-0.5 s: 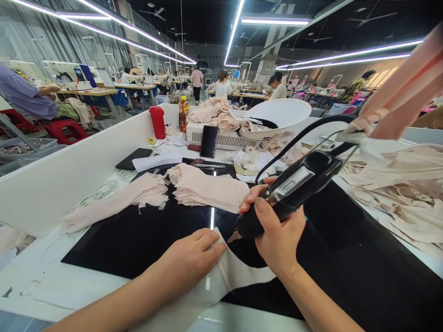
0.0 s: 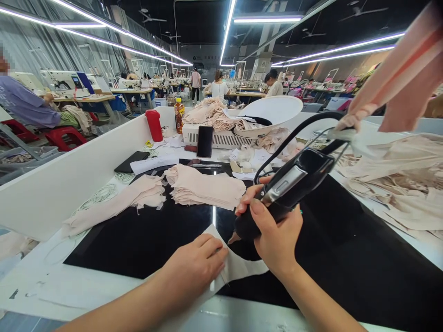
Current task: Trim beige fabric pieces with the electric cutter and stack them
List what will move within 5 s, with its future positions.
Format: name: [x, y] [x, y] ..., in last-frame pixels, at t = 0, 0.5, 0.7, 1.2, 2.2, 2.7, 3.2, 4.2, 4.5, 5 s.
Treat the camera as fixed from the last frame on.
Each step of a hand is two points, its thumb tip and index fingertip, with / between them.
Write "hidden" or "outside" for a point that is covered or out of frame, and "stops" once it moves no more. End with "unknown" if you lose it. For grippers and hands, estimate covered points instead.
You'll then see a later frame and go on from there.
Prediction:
black electric cutter: [284, 194] [277, 197] [292, 197] [351, 219] [351, 221] [329, 217] [314, 214] [286, 203] [280, 202] [304, 196]
beige fabric piece: [216, 275] [215, 276] [215, 276] [197, 259] [196, 261] [195, 260] [193, 260] [189, 259] stops
left hand: [226, 261]/[229, 257] [220, 262]/[229, 256] [220, 260]/[228, 258] [237, 269]/[244, 267] [232, 273]/[243, 271] [235, 274]/[241, 264] [235, 276]/[241, 267] [236, 280]/[244, 263] [237, 280]/[243, 263] [232, 272]/[239, 256]
right hand: [245, 197]/[262, 183] [239, 201]/[255, 188] [251, 200]/[266, 187] [284, 220]/[300, 202] [279, 218]/[299, 202] [267, 216]/[287, 202] [259, 212]/[278, 198] [248, 202]/[264, 189] [243, 202]/[259, 188] [257, 199]/[275, 190]

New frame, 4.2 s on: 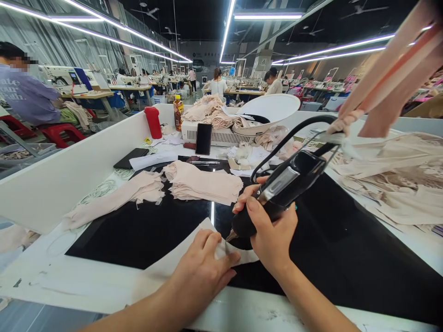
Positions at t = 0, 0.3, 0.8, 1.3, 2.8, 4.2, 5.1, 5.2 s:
black electric cutter: [278, 194] [270, 193] [302, 189] [304, 186] stops
beige fabric piece: [187, 251] [186, 251] [185, 251] [199, 270] [130, 196] [114, 201] stops
beige fabric piece: hidden hidden hidden hidden [203, 185] [178, 252] [179, 276] [179, 278]
left hand: [232, 271]/[240, 255] [233, 271]/[239, 255] [228, 263]/[235, 249] [220, 232]/[222, 238] [151, 176]/[148, 171] [188, 229]/[179, 241] [188, 231]/[188, 243] [189, 235]/[185, 246]
right hand: [243, 196]/[259, 184] [239, 196]/[254, 183] [252, 193]/[269, 184] [275, 239]/[275, 239] [221, 187]/[218, 184] [195, 221]/[194, 232] [191, 228]/[192, 241] [192, 228]/[193, 241]

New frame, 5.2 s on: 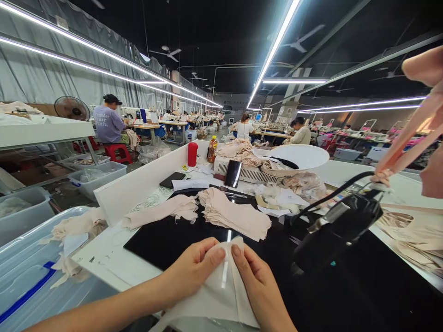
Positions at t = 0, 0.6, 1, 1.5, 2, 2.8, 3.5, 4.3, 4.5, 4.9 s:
black electric cutter: [337, 231] [337, 231] [337, 231] [337, 231] [337, 231] [337, 231] [337, 231] [323, 245] [335, 252] [341, 255]
beige fabric piece: [216, 291] [210, 279] [212, 276] [211, 276] [228, 253] [221, 268] [220, 266] [219, 261] stops
left hand: [231, 250]/[219, 265] [227, 243]/[210, 259] [228, 245]/[218, 259] [224, 242]/[214, 254] [233, 239]/[230, 247] [246, 328]/[244, 298] [244, 329]/[246, 299] [240, 313]/[246, 295] [251, 315]/[250, 307] [253, 304]/[248, 312]
right hand: [231, 246]/[225, 263] [224, 282]/[213, 284] [214, 309]/[209, 311] [207, 309]/[220, 318] [233, 269]/[241, 287] [265, 264]/[245, 255] [310, 239]/[403, 216] [290, 241]/[304, 228] [299, 255]/[311, 233] [295, 258]/[309, 240]

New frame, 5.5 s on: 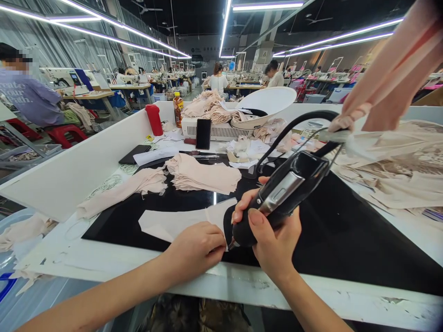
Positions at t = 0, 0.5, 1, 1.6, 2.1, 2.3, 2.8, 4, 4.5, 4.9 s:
black electric cutter: [280, 198] [280, 198] [280, 197] [279, 197] [279, 197] [279, 198] [280, 196] [283, 195] [273, 198] [305, 179]
left hand: [222, 246]/[225, 252] [224, 240]/[224, 246] [224, 238]/[221, 242] [225, 239]/[225, 242] [222, 244]/[224, 249] [221, 247]/[225, 251] [221, 250]/[227, 252] [222, 250]/[228, 251] [222, 248]/[226, 246] [213, 267]/[219, 265]
right hand: [246, 208]/[260, 193] [243, 208]/[259, 196] [244, 207]/[259, 196] [243, 206]/[260, 193] [245, 206]/[260, 192] [245, 206]/[261, 191] [247, 204]/[264, 185] [246, 202]/[263, 186] [240, 204]/[257, 196] [272, 183]/[287, 177]

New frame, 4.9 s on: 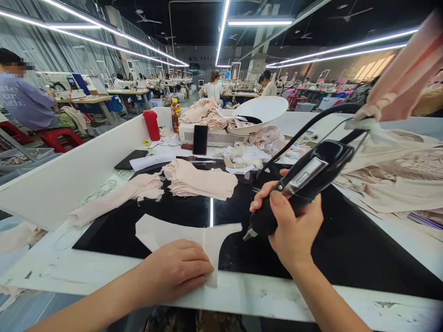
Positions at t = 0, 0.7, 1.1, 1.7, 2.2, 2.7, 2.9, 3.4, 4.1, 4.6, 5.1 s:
black electric cutter: [298, 186] [284, 182] [285, 183] [286, 183] [285, 178] [280, 180] [288, 180] [284, 184] [286, 183] [294, 182] [290, 185]
left hand: [210, 276]/[216, 273] [235, 228]/[233, 232] [234, 227]/[232, 232] [236, 228]/[229, 239] [235, 226]/[230, 239] [235, 227]/[231, 237] [235, 228]/[231, 238] [237, 230]/[234, 236] [228, 241]/[230, 241] [228, 240]/[230, 242] [228, 245]/[229, 250]
right hand: [267, 190]/[281, 184] [255, 184]/[270, 182] [255, 185]/[272, 176] [259, 185]/[273, 184] [260, 179]/[272, 179] [257, 181]/[268, 178] [262, 182]/[274, 179] [258, 185]/[270, 185] [257, 185]/[272, 184] [262, 186]/[277, 181] [260, 188]/[275, 183]

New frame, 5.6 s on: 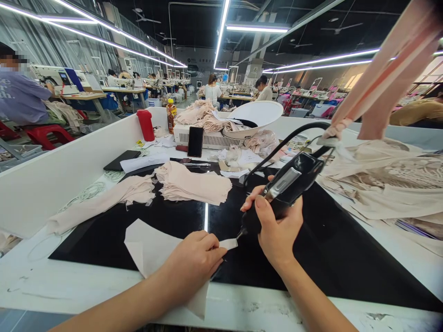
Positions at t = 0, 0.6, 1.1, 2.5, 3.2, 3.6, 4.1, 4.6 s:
black electric cutter: [282, 194] [268, 193] [276, 191] [285, 203] [305, 223] [303, 225] [279, 204] [265, 201]
left hand: [219, 256]/[226, 255] [219, 254]/[226, 255] [218, 254]/[224, 257] [208, 258]/[216, 253] [213, 264]/[215, 260] [228, 295]/[226, 257] [226, 302]/[226, 256] [224, 303]/[226, 257]
right hand: [253, 194]/[268, 191] [240, 196]/[253, 193] [248, 193]/[260, 191] [253, 206]/[267, 201] [258, 222]/[279, 216] [259, 223]/[278, 215] [244, 207]/[260, 202] [234, 203]/[249, 201]

